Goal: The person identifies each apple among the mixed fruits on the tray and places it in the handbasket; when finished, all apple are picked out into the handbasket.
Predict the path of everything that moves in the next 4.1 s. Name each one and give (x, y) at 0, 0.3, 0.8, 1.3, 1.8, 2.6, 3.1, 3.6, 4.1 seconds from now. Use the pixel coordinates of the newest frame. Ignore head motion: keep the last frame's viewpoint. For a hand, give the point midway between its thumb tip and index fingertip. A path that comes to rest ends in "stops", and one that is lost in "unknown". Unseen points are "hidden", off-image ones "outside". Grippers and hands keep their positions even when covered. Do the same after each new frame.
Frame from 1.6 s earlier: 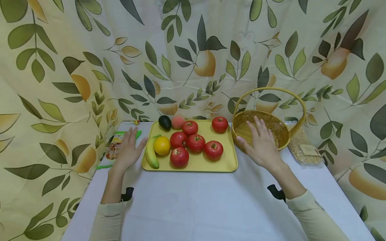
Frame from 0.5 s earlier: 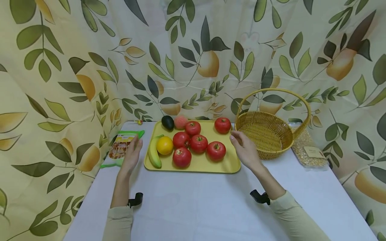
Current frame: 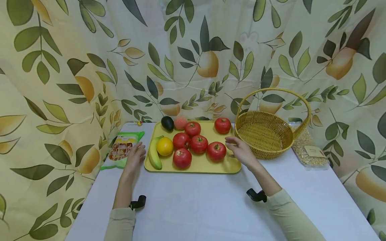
red apple: (216, 152) (216, 152) (216, 152) (216, 152) (216, 152) (218, 149) (222, 144) (229, 136) (237, 129)
left hand: (149, 145) (150, 150) (151, 153) unknown
right hand: (233, 141) (231, 142) (228, 144) (228, 144) (228, 145) (230, 143) (235, 137) (243, 129) (249, 121)

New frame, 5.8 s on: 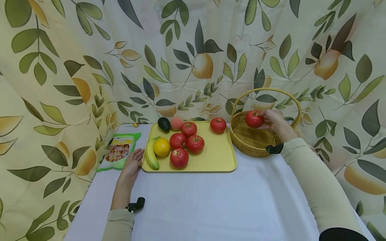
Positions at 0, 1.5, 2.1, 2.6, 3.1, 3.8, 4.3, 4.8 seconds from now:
red apple: (255, 119) (261, 125) stops
right hand: (265, 114) (274, 120) (275, 120) (274, 118) (264, 115) (250, 113) (237, 117) (226, 122)

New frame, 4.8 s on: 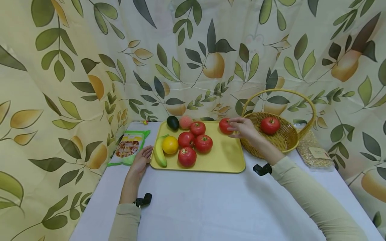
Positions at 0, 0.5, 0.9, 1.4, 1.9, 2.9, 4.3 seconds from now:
red apple: (203, 144) (203, 144) (203, 144) (203, 144) (203, 144) (204, 144) (211, 133)
right hand: (236, 123) (226, 127) (222, 131) (217, 135) (214, 138) (215, 138) (222, 127)

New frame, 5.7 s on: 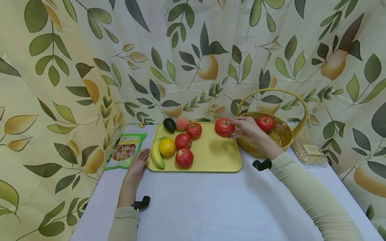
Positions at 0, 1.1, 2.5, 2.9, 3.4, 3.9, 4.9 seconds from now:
red apple: (225, 128) (240, 124) (246, 126) stops
right hand: (235, 121) (249, 118) (257, 122) (258, 122) (258, 122) (259, 120) (250, 116)

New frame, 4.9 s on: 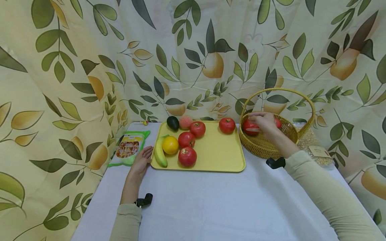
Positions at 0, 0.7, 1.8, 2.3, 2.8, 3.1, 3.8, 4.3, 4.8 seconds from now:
red apple: (188, 157) (188, 157) (188, 157) (188, 157) (188, 157) (186, 158) (190, 159) (196, 159) (202, 159)
right hand: (255, 115) (238, 121) (211, 139) (204, 145) (200, 149) (196, 149) (199, 152) (207, 154) (213, 157)

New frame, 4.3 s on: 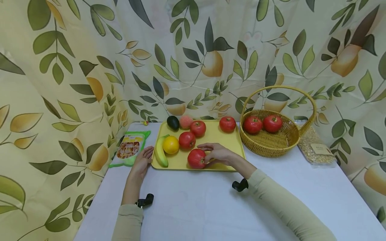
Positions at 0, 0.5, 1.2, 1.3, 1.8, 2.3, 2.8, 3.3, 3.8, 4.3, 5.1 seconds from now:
red apple: (197, 159) (202, 159) (205, 160) (207, 160) (210, 159) (213, 152) (219, 141) (224, 134) (233, 127) (241, 124) (254, 128)
right hand: (207, 154) (213, 156) (210, 150) (211, 150) (216, 150) (221, 143) (227, 133) (233, 126) (241, 120) (249, 118) (262, 120)

